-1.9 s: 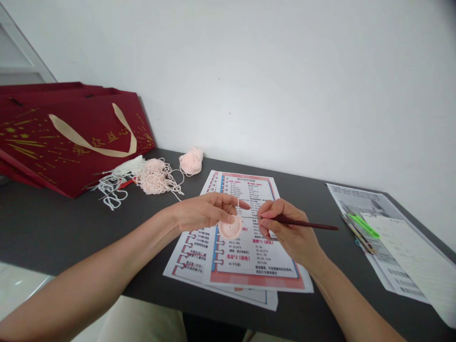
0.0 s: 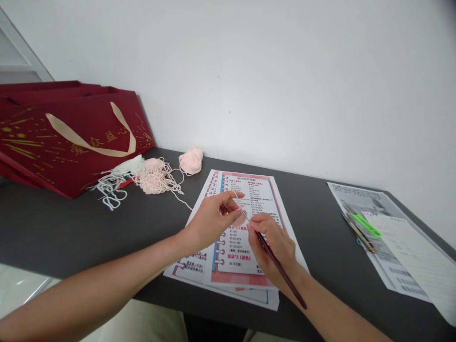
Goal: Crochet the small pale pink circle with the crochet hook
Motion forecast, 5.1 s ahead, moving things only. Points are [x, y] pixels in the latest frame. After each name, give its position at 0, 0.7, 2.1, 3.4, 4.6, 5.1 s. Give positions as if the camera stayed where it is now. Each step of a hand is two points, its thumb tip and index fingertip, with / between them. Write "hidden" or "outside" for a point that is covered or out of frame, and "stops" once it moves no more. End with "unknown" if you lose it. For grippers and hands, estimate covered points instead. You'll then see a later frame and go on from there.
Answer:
crochet hook with dark red handle: [274, 260] [269, 254] [283, 214] [295, 225] [289, 215] [290, 240]
left hand: [243, 211]/[247, 198] [249, 218]/[250, 202] [243, 207]/[246, 201] [242, 211]/[250, 200] [247, 210]/[247, 201] [246, 209]/[247, 197]
right hand: [252, 230]/[250, 234] [249, 230]/[240, 236] [260, 208]/[264, 212] [262, 215]/[266, 216] [264, 208]/[269, 212] [258, 221]/[260, 225]

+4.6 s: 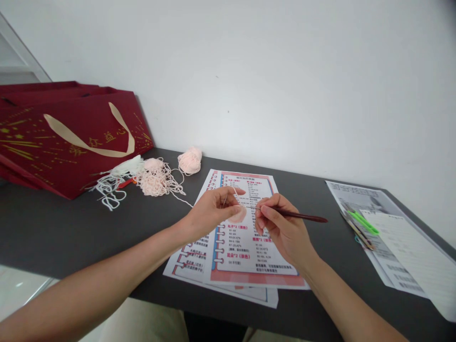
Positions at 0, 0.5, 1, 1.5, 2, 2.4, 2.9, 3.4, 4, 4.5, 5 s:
crochet hook with dark red handle: [286, 213] [288, 238] [269, 252] [254, 256] [282, 218] [279, 243] [279, 211] [261, 257] [289, 216] [294, 223] [279, 211]
small pale pink crocheted circle: [238, 214] [238, 214] [238, 215] [238, 221] [235, 210] [235, 211] [239, 217] [241, 222] [234, 217] [227, 222] [237, 220]
left hand: [245, 209]/[246, 200] [245, 208]/[245, 195] [240, 208]/[244, 199] [248, 213]/[249, 199] [239, 206]/[239, 210] [239, 206]/[238, 212] [245, 210]/[246, 205] [250, 213]/[252, 201] [241, 211]/[250, 198] [235, 217]/[247, 209] [245, 214]/[250, 203]
right hand: [262, 207]/[267, 210] [256, 219]/[258, 223] [249, 226]/[245, 229] [245, 225]/[241, 232] [259, 205]/[261, 215] [253, 224]/[252, 227] [259, 206]/[264, 211] [248, 228]/[244, 234] [260, 210]/[265, 213] [261, 223]/[266, 222] [260, 209]/[264, 212]

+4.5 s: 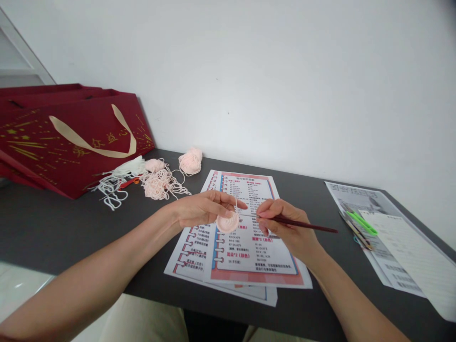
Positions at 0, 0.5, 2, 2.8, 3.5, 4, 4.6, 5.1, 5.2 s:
crochet hook with dark red handle: [292, 222] [277, 210] [261, 252] [281, 217] [288, 223] [274, 214] [285, 223] [293, 222] [295, 222]
small pale pink crocheted circle: [227, 221] [237, 219] [239, 222] [235, 210] [236, 209] [239, 218] [240, 218] [231, 219] [229, 219]
left hand: [235, 216]/[246, 208] [244, 213]/[250, 202] [247, 214]/[248, 203] [240, 205]/[238, 209] [240, 204]/[238, 210] [246, 211]/[247, 193] [245, 212]/[251, 200] [239, 212]/[249, 203] [238, 213]/[248, 205]
right hand: [260, 222]/[265, 221] [259, 208]/[264, 211] [245, 228]/[239, 233] [260, 206]/[263, 214] [259, 211]/[262, 217] [255, 207]/[259, 213] [256, 214]/[258, 215] [260, 217]/[265, 218] [260, 219]/[266, 219]

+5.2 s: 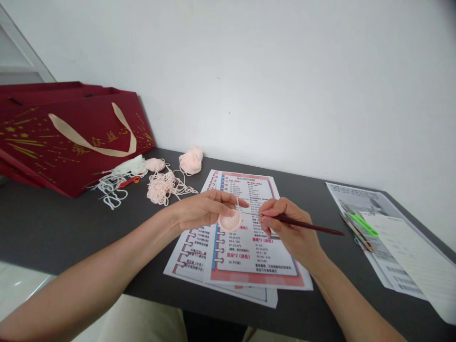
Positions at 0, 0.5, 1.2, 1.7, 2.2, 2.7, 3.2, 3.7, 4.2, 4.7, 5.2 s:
crochet hook with dark red handle: [296, 223] [281, 211] [293, 229] [275, 240] [267, 251] [273, 250] [285, 227] [289, 227] [267, 248] [289, 222] [295, 222]
small pale pink crocheted circle: [230, 219] [236, 218] [239, 215] [236, 214] [241, 222] [238, 213] [236, 209] [236, 210] [241, 223] [237, 217] [231, 222]
left hand: [239, 213]/[249, 205] [242, 214]/[250, 202] [245, 208]/[247, 202] [241, 208]/[241, 216] [249, 215]/[249, 199] [244, 206]/[246, 193] [240, 204]/[238, 210] [238, 204]/[236, 209] [250, 213]/[250, 199] [244, 210]/[249, 197] [240, 217]/[250, 207]
right hand: [261, 220]/[267, 220] [265, 209]/[271, 210] [259, 216]/[263, 221] [251, 221]/[252, 224] [248, 230]/[240, 234] [252, 224]/[251, 226] [255, 212]/[257, 216] [257, 214]/[261, 218] [249, 223]/[247, 227] [259, 213]/[263, 213] [262, 220]/[269, 220]

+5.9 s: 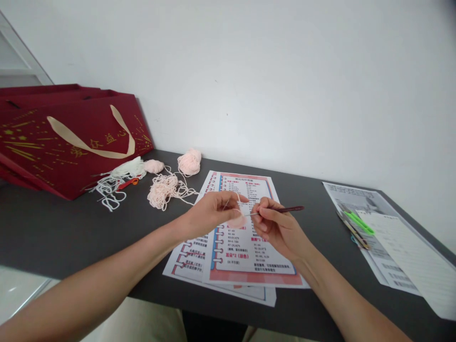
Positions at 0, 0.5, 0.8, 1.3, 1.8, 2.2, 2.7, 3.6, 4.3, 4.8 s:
crochet hook with dark red handle: [275, 211] [278, 212] [290, 218] [291, 233] [277, 251] [276, 248] [267, 248] [253, 254] [268, 249] [278, 239]
small pale pink crocheted circle: [236, 220] [240, 217] [238, 216] [236, 215] [234, 216] [234, 216] [237, 219] [236, 219] [231, 209] [229, 209]
left hand: [243, 213]/[245, 213] [248, 210]/[246, 202] [243, 210]/[242, 206] [239, 210]/[242, 201] [239, 210]/[239, 199] [238, 211]/[239, 199] [240, 211]/[241, 200] [243, 209]/[242, 194] [234, 206]/[236, 211] [234, 206]/[235, 211]
right hand: [259, 210]/[264, 212] [259, 204]/[263, 210] [261, 210]/[264, 214] [258, 217]/[260, 221] [251, 225]/[250, 228] [251, 223]/[251, 228] [247, 224]/[244, 228] [245, 226]/[238, 232] [248, 226]/[247, 229] [251, 223]/[253, 226]

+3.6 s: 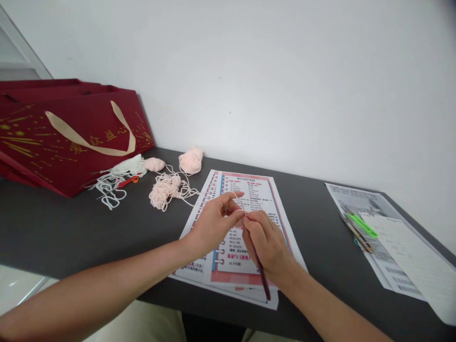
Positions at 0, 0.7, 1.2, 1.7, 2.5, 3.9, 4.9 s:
crochet hook with dark red handle: [256, 256] [272, 252] [283, 241] [281, 219] [292, 227] [286, 215] [273, 251]
small pale pink crocheted circle: [239, 220] [234, 210] [232, 210] [241, 220] [235, 216] stops
left hand: [246, 210]/[245, 194] [237, 206]/[239, 212] [237, 206]/[238, 212] [249, 211]/[249, 198] [244, 209]/[249, 199] [246, 211]/[241, 212] [242, 207]/[244, 206]
right hand: [248, 228]/[241, 234] [252, 228]/[251, 231] [255, 225]/[256, 228] [258, 210]/[260, 216] [260, 215]/[263, 216] [264, 208]/[267, 212] [250, 225]/[249, 228]

